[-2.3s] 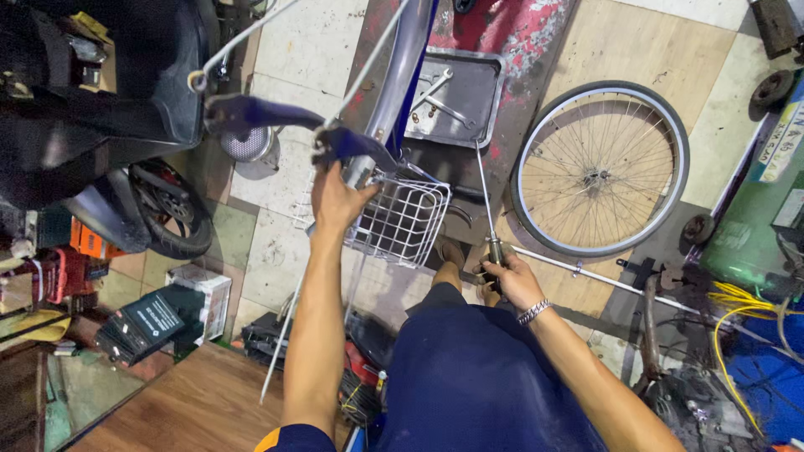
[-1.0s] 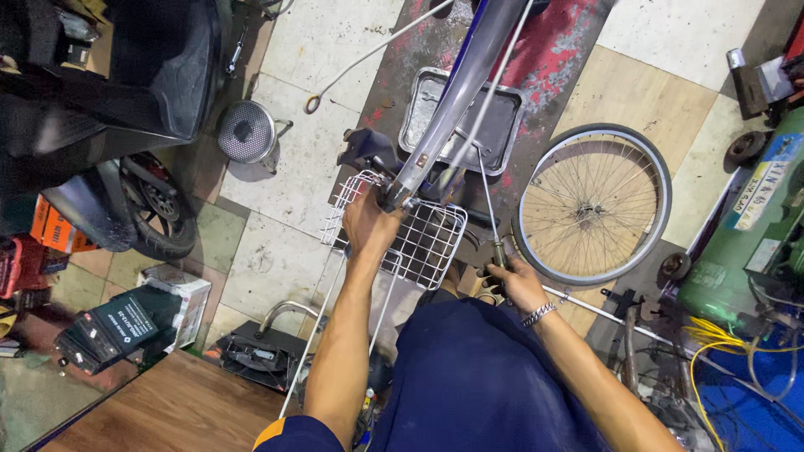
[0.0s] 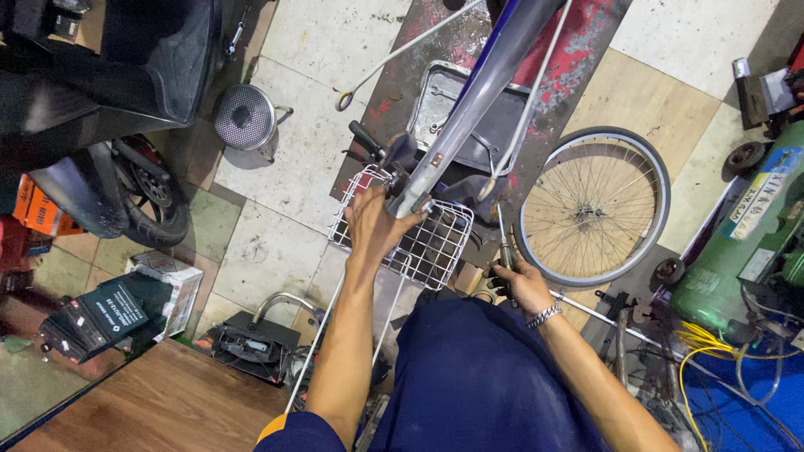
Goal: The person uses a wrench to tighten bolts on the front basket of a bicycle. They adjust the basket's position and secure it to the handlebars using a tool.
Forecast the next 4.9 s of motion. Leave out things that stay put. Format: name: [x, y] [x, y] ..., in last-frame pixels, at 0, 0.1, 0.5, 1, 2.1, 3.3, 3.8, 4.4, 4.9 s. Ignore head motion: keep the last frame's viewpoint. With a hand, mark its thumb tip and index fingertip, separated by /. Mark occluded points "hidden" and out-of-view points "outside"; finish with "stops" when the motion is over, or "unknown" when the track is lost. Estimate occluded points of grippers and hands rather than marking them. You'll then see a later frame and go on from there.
long screwdriver: [504, 244] [503, 244] [499, 242] [501, 250] [510, 244] [526, 124] [509, 118] [518, 127] [532, 126]
left hand: [425, 220]/[386, 188] [427, 225]/[392, 202] [430, 221]/[405, 199] [413, 194]/[411, 197] [385, 211]/[402, 197] [480, 308]/[468, 302] [501, 309]/[487, 307] [496, 317]/[481, 314] [523, 254]/[508, 241]
right hand: [498, 267]/[494, 265] [498, 267]/[494, 265] [497, 264]/[493, 262] [507, 271]/[505, 275] [498, 270]/[500, 272] [487, 172]/[483, 161] [472, 171]/[470, 166] [495, 184]/[499, 172] [555, 207]/[554, 207]

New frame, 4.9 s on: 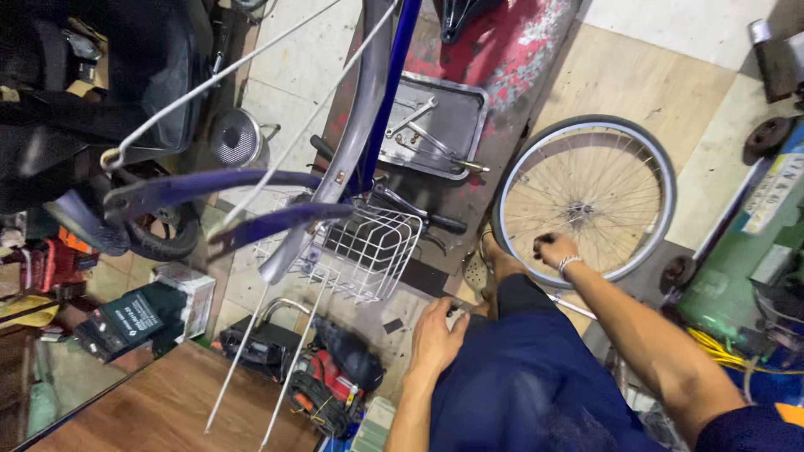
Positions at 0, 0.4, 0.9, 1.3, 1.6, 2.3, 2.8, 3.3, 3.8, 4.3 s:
ratchet socket wrench: hidden hidden hidden hidden hidden hidden [406, 4] [482, 174] [277, 243] [223, 167]
left hand: [466, 314]/[453, 298] [436, 345]/[426, 330] [433, 347]/[430, 330] [464, 296]/[459, 277] [490, 261]/[487, 246] [494, 80]/[490, 86] [419, 21]/[402, 23] [485, 179]/[489, 173] [278, 222]/[284, 251] [220, 189]/[238, 169]
right hand: [530, 241]/[530, 240] [535, 265]/[539, 263] [518, 294]/[521, 290] [505, 265]/[501, 259] [532, 232]/[528, 229] [514, 99]/[511, 102] [522, 96]/[521, 101] [481, 139]/[498, 117] [270, 244]/[274, 258] [214, 152]/[219, 160]

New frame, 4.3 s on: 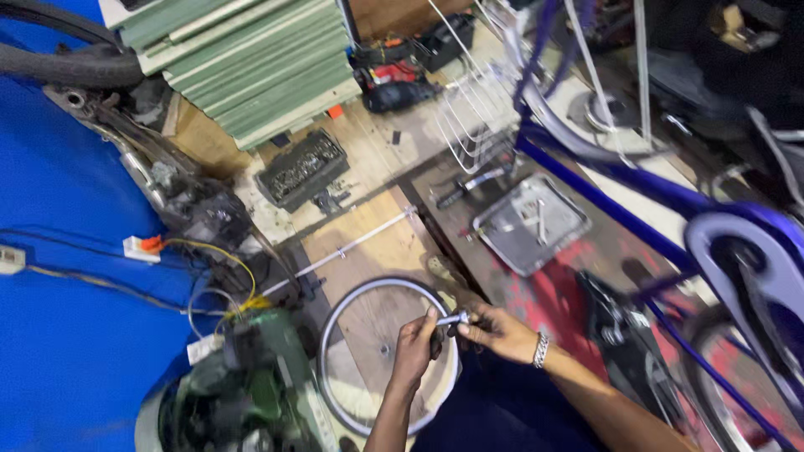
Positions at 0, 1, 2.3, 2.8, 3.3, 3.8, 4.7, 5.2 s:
ratchet socket wrench: [448, 325] outside outside outside outside outside outside outside
left hand: [433, 311]/[441, 334] [521, 445]/[517, 444] outside outside outside outside outside outside
right hand: [461, 329]/[459, 326] outside outside outside outside outside outside outside

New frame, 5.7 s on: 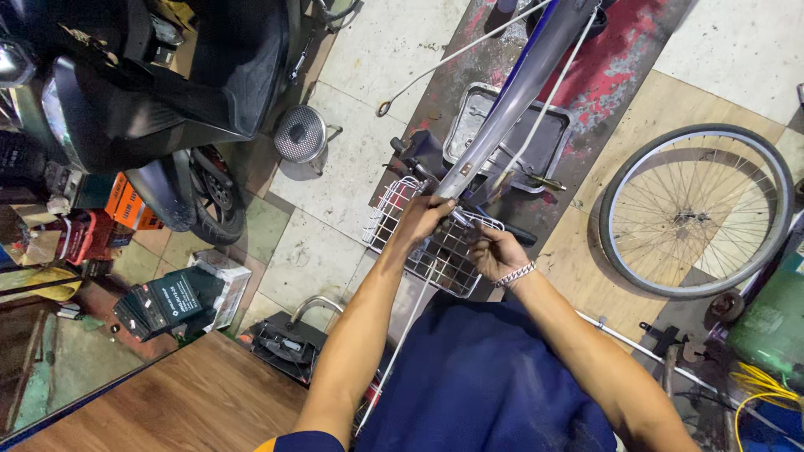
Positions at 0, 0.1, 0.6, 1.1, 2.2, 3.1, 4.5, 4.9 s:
ratchet socket wrench: [482, 239] [459, 251] [471, 244] [487, 259] [487, 257] [489, 259] [487, 252] [521, 241]
small bolt with nut and washers: hidden hidden hidden hidden hidden hidden [436, 202] [416, 205]
left hand: [453, 203]/[451, 209] [453, 206]/[451, 208] [450, 204]/[448, 209] [447, 201]/[448, 211] [452, 208]/[447, 208] [453, 208]/[451, 210] [447, 202]/[447, 206] [428, 199]/[430, 198]
right hand: [473, 236]/[466, 234] [465, 240]/[462, 239] [470, 231]/[468, 237] [479, 232]/[474, 246] [465, 215]/[463, 226] [471, 214]/[465, 230] [474, 212]/[470, 221] [509, 207]/[506, 219]

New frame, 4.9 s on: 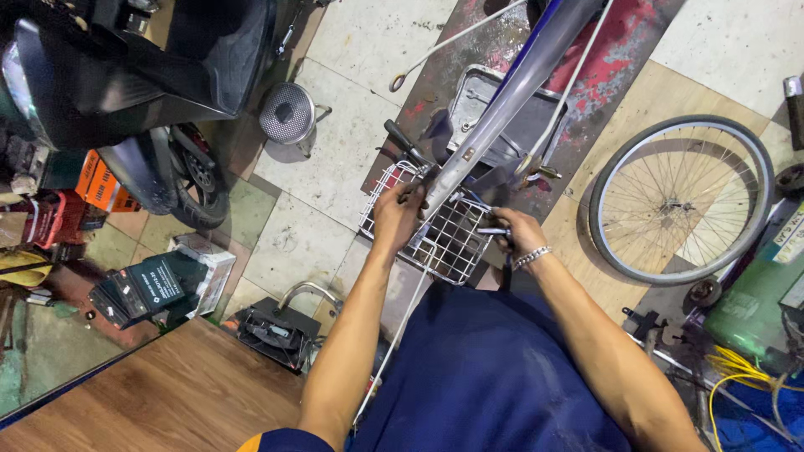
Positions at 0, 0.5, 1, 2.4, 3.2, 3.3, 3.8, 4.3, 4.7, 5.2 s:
ratchet socket wrench: [505, 242] [524, 236] [538, 223] [564, 186] [574, 196] [575, 189] [623, 198] [643, 295] [670, 313] [710, 329]
small bolt with nut and washers: [407, 195] [406, 190] [510, 182] [505, 135] [494, 172] [511, 179] [620, 179] [637, 264] [634, 287] [670, 303]
left hand: [421, 189]/[422, 189] [424, 192]/[424, 188] [506, 179]/[506, 159] [514, 139]/[504, 132] [503, 167]/[499, 167] [521, 177]/[518, 177] [639, 173]/[633, 169] [657, 273]/[649, 263] [645, 292]/[640, 247] [670, 305]/[658, 280]
right hand: [498, 207]/[492, 219] [526, 197]/[515, 206] [536, 188]/[525, 200] [560, 172]/[552, 182] [566, 187]/[560, 193] [568, 183]/[563, 191] [623, 185]/[605, 190] [643, 270]/[622, 269] [644, 302]/[636, 287] [676, 316]/[678, 299]

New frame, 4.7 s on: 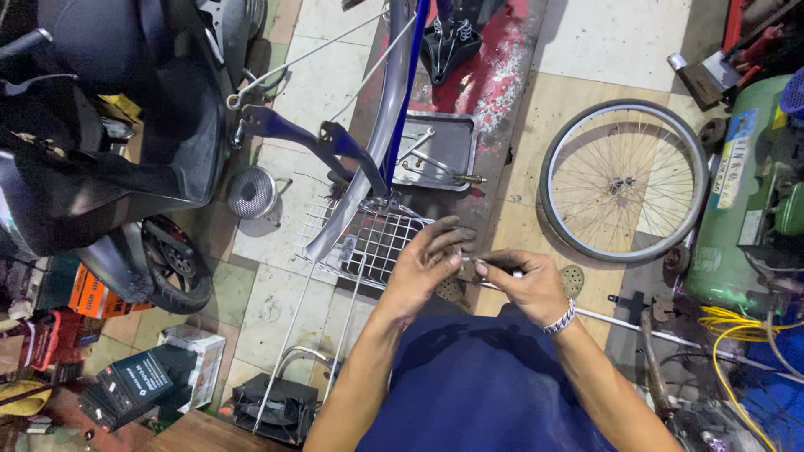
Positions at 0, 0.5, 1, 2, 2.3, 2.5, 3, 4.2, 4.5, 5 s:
ratchet socket wrench: [509, 272] [522, 275] [543, 267] [539, 270] [522, 287] [543, 275] [556, 265] [542, 214] [555, 206] [464, 214]
small bolt with nut and washers: [465, 260] [483, 263] [489, 263] [495, 262] [496, 259] [498, 262] [495, 262] [471, 156] hidden hidden
left hand: [458, 261]/[455, 225] [473, 265]/[473, 248] [481, 264]/[478, 249] [488, 260]/[485, 248] [494, 262]/[489, 246] [492, 259]/[490, 248] [487, 260]/[486, 250] [470, 152]/[471, 156] [464, 144]/[466, 149] [467, 191]/[451, 186]
right hand: [480, 270]/[479, 259] [491, 273]/[492, 258] [498, 270]/[501, 259] [504, 262]/[505, 256] [506, 256]/[509, 275] [502, 267]/[504, 260] [504, 272]/[503, 259] [526, 192]/[521, 198] [540, 176]/[527, 177] [488, 179]/[467, 177]

